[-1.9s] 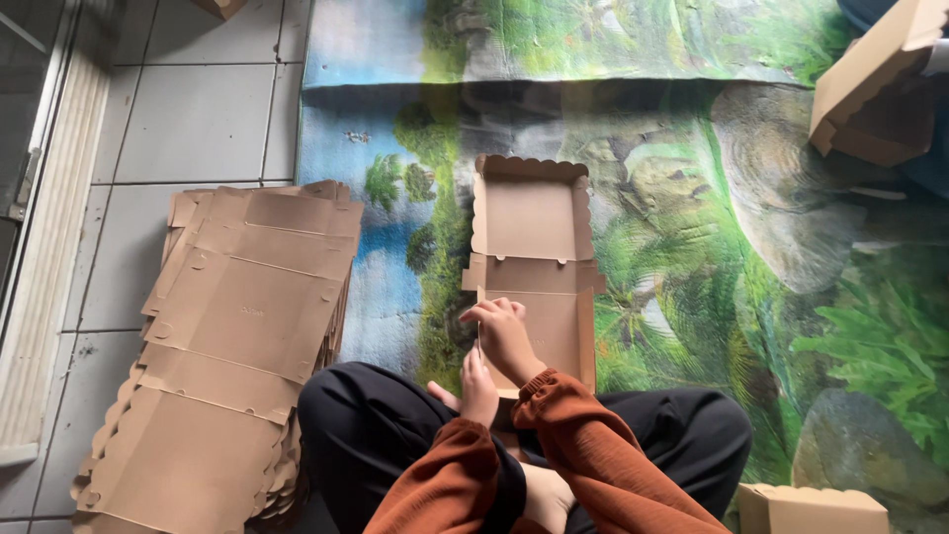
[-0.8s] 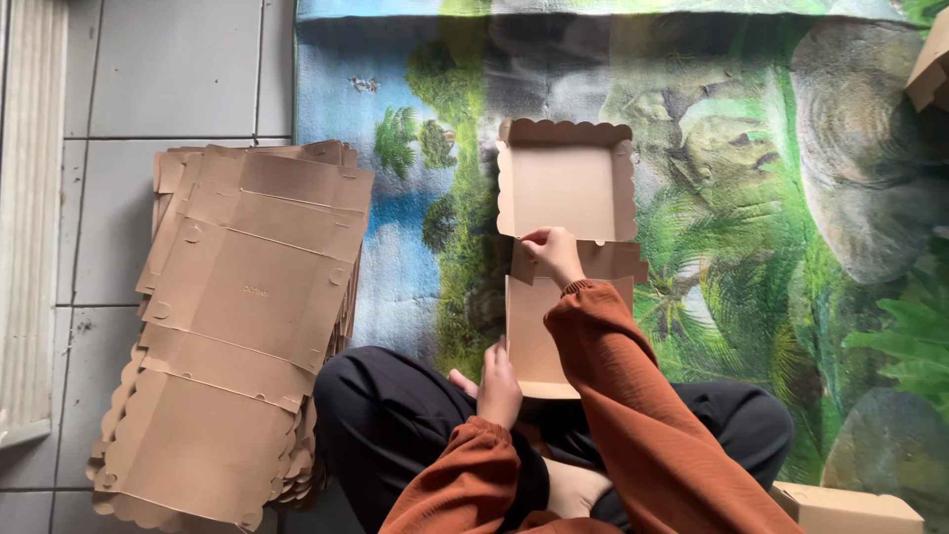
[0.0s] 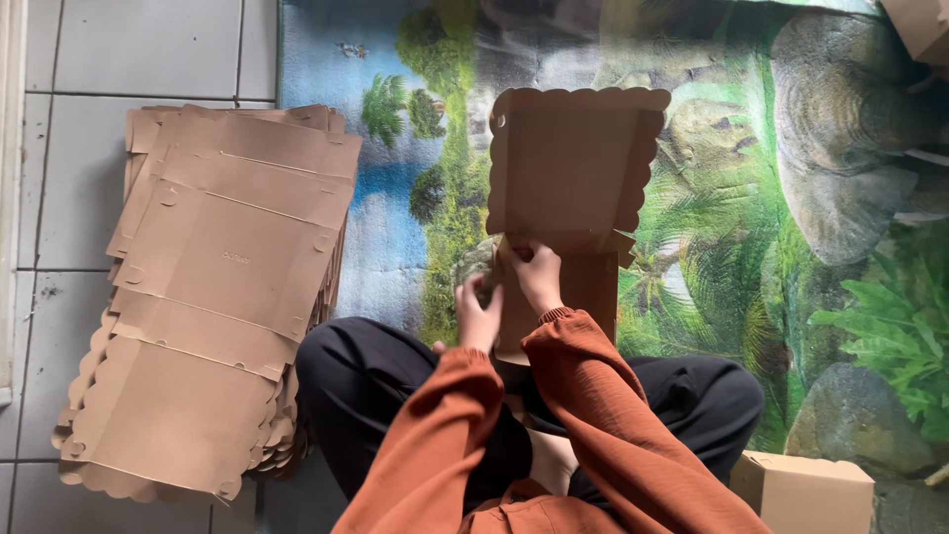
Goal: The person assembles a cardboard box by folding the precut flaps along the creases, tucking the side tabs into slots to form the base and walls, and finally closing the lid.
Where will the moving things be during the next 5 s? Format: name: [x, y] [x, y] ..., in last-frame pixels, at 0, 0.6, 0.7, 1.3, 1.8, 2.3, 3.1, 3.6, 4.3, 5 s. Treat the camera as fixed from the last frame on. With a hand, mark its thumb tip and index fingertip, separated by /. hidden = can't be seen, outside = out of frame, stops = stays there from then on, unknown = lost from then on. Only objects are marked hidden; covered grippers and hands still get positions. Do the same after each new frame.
brown cardboard box with scalloped lid: [566, 230] [564, 243] [564, 243] [561, 240] [557, 238] [554, 239] [553, 243] [555, 238] [555, 248] [554, 255]
left hand: [501, 288]/[481, 278] [478, 264]/[481, 263] [479, 263]/[481, 261] [503, 262]/[491, 262] [504, 265]/[492, 265] [501, 267]/[492, 265] [494, 272]/[488, 272] [504, 268]/[494, 271] [498, 267]/[483, 277] [512, 275]/[494, 276]
right hand: [507, 252]/[512, 245] [507, 263]/[510, 260] [504, 264]/[509, 260] [499, 260]/[505, 265] [505, 258]/[512, 255] [506, 255]/[506, 258] [499, 265]/[505, 260] [498, 265]/[500, 260] [496, 271]/[501, 267] [501, 274]/[504, 275]

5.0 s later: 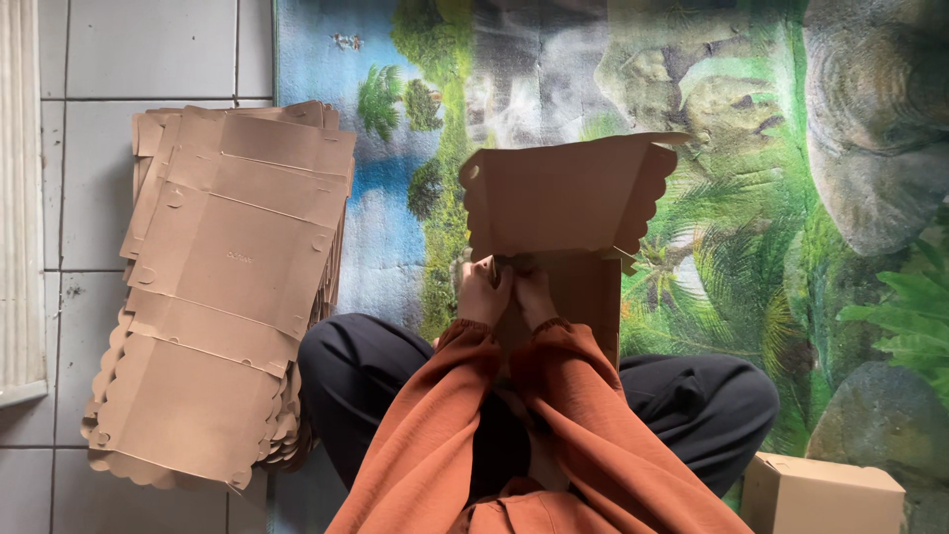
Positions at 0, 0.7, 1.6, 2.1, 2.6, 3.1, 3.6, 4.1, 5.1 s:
brown cardboard box with scalloped lid: [558, 248] [548, 240] [563, 264] [570, 229] [566, 227] [568, 221] [559, 224] stops
left hand: [512, 270]/[495, 271] [494, 272]/[492, 281] [506, 246]/[495, 249] [507, 323]/[492, 296] [534, 371]/[537, 349] [558, 340]/[563, 339] [521, 352]/[529, 355] [638, 334]/[612, 285] [609, 336]/[636, 291]
right hand: [504, 268]/[508, 268] [599, 315]/[600, 299] [603, 338]/[622, 306] [601, 334]/[625, 307] [613, 333]/[635, 317] [640, 325]/[645, 316] [629, 267]/[636, 254] [629, 277]/[627, 272] [642, 261]/[640, 261]

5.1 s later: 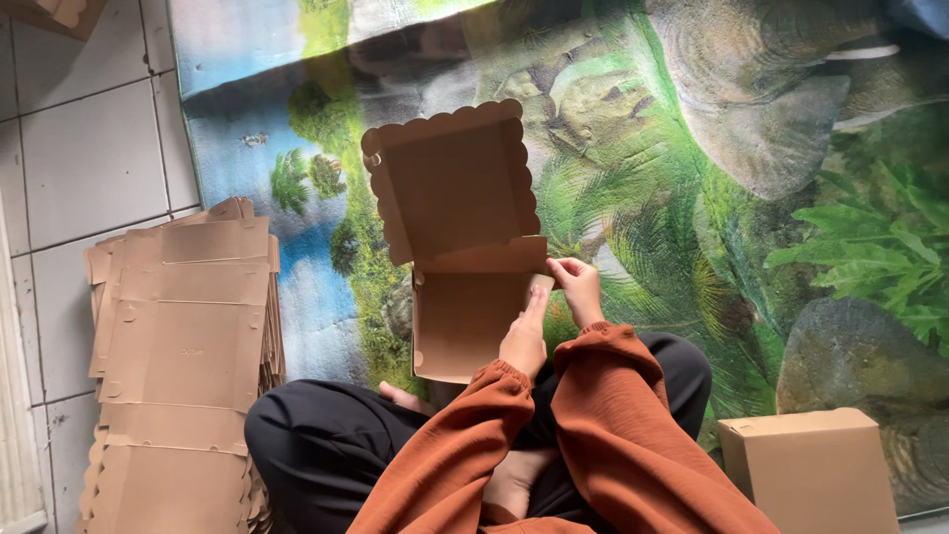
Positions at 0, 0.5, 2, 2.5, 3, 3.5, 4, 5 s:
left hand: [533, 340]/[545, 291] [543, 346]/[551, 291] [535, 318]/[518, 292] [523, 268]/[516, 263] [520, 277]/[516, 273] [519, 283]/[518, 284] [520, 285]/[521, 284] [517, 279]/[513, 272]
right hand: [546, 261]/[547, 261] [538, 266]/[543, 266] [525, 284]/[533, 284] [524, 291]/[527, 285] [529, 277]/[546, 268] [525, 275]/[544, 266] [524, 276]/[540, 266] [527, 273]/[536, 277]

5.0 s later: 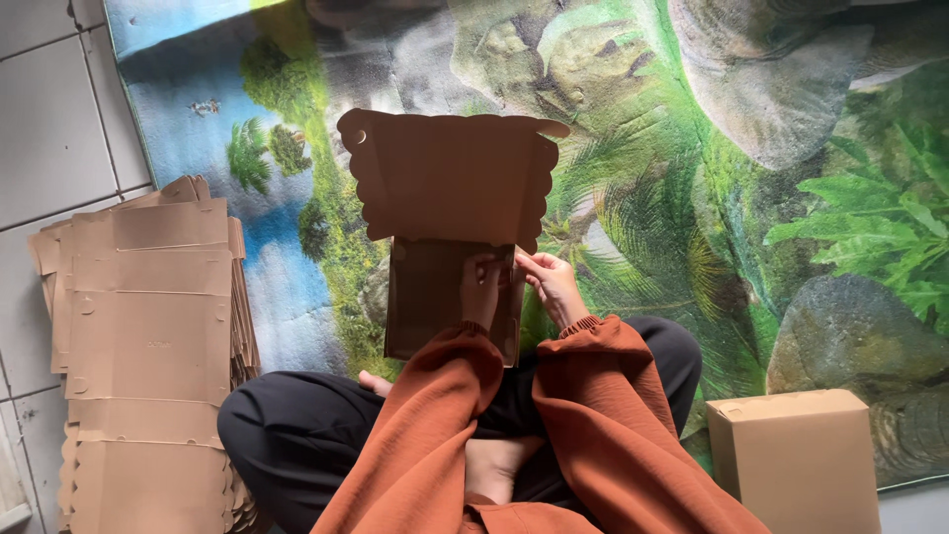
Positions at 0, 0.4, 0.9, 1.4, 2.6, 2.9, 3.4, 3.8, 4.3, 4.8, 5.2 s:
left hand: [502, 264]/[498, 256] [508, 253]/[507, 254] [510, 254]/[511, 255] [508, 253]/[509, 253] [407, 350]/[380, 321] [407, 340]/[393, 318] [412, 343]/[401, 321] [408, 353]/[398, 326] [415, 336]/[413, 312] [507, 268]/[510, 246] [492, 275]/[489, 255]
right hand: [512, 257]/[522, 261] [512, 255]/[519, 258] [518, 259]/[529, 265] [520, 252]/[532, 262] [532, 292]/[534, 282] [530, 263]/[541, 267] [495, 273]/[522, 306] [502, 253]/[516, 256] [512, 249]/[521, 246] [512, 255]/[510, 251] [510, 259]/[518, 263]

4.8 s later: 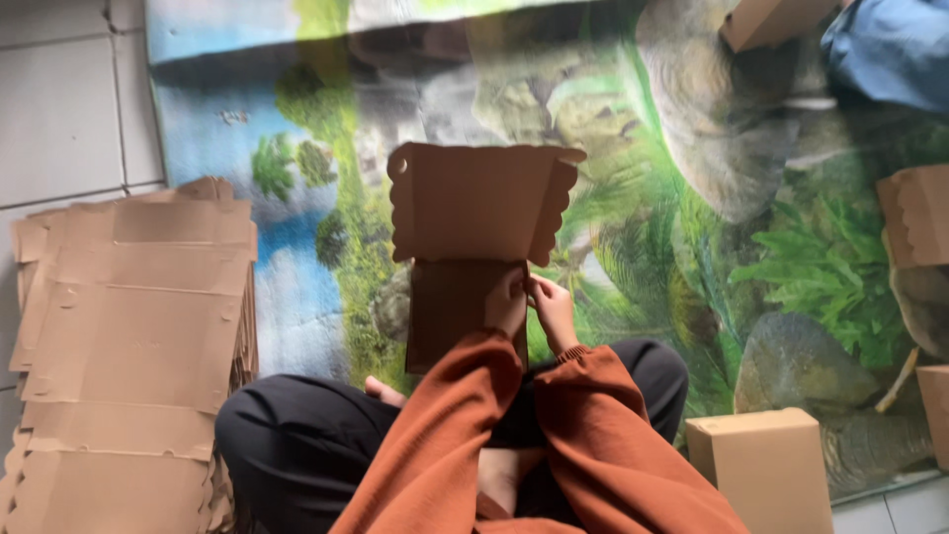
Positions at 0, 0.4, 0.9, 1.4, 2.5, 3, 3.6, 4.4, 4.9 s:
brown cardboard box with scalloped lid: [473, 260] [472, 263] [474, 267] [470, 291] [471, 328] [518, 337] [514, 341] [514, 350] [512, 350]
left hand: [521, 288]/[524, 270] [500, 297]/[496, 281] [358, 332]/[364, 317] [359, 418]/[368, 397] [417, 388]/[412, 383] [513, 424]/[506, 420] [506, 437]/[493, 424] [495, 438]/[498, 436] [499, 444]/[504, 443]
right hand: [528, 276]/[524, 274] [520, 283]/[526, 288] [565, 245]/[586, 238] [558, 232]/[548, 207] [573, 370]/[551, 346] [573, 405]/[591, 395] [515, 431]/[521, 426] stops

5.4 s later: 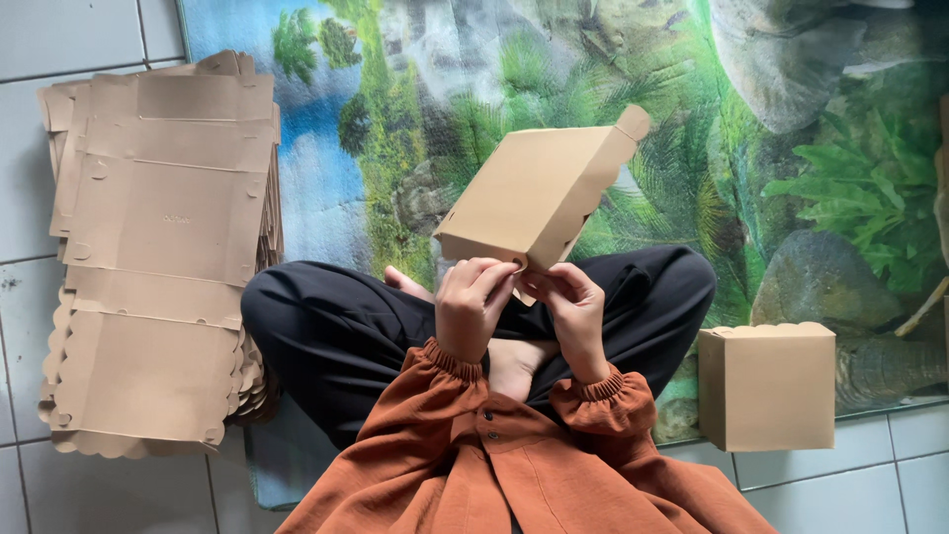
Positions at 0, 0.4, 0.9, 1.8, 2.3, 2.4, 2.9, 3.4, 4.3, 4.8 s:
brown cardboard box with scalloped lid: [534, 202] [480, 203] [479, 199] [482, 205] [480, 202] [479, 203] [478, 202] [481, 201] [475, 201] [471, 201]
left hand: [513, 269]/[515, 269] [485, 275]/[483, 274] [486, 269]/[479, 272] [493, 273]/[489, 273] [493, 278]/[485, 288] [489, 277]/[488, 282] [496, 267]/[492, 265] [495, 273]/[492, 269] [479, 269]/[474, 269] [478, 270]/[481, 270]
right hand: [535, 279]/[537, 274] [504, 270]/[502, 258] [507, 273]/[509, 263] [502, 273]/[503, 268] [502, 256]/[497, 254] [509, 251]/[505, 253] [499, 253]/[497, 262] [503, 256]/[504, 267] [482, 266]/[489, 243] [478, 261]/[484, 241]

